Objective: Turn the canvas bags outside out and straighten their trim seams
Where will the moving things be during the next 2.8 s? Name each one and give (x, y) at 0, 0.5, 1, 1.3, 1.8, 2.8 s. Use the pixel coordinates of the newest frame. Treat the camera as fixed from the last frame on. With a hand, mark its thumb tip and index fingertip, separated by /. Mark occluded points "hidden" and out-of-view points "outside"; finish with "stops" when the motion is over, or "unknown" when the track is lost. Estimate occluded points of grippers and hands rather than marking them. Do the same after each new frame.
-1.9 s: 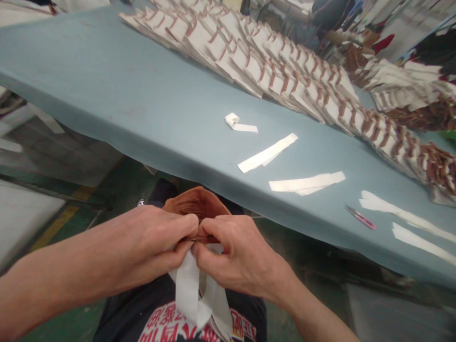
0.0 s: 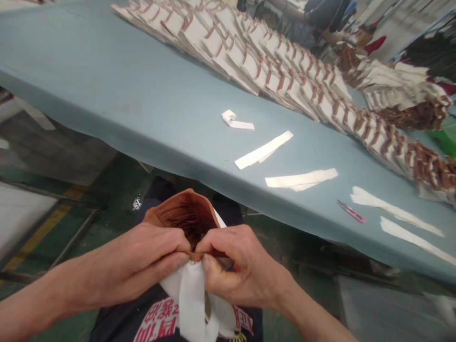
white canvas bag with brown lining: (191, 249) (193, 247) (194, 251) (191, 258) (195, 260) (199, 247)
left hand: (183, 245)/(175, 270) (192, 253)/(176, 267) (178, 267)/(169, 286) (184, 271)/(167, 280) (193, 264)/(177, 279) (212, 238)/(191, 262)
right hand: (209, 262)/(196, 271) (209, 258)/(197, 267) (208, 260)/(206, 285) (198, 268)/(208, 284) (213, 259)/(217, 274) (199, 245)/(222, 263)

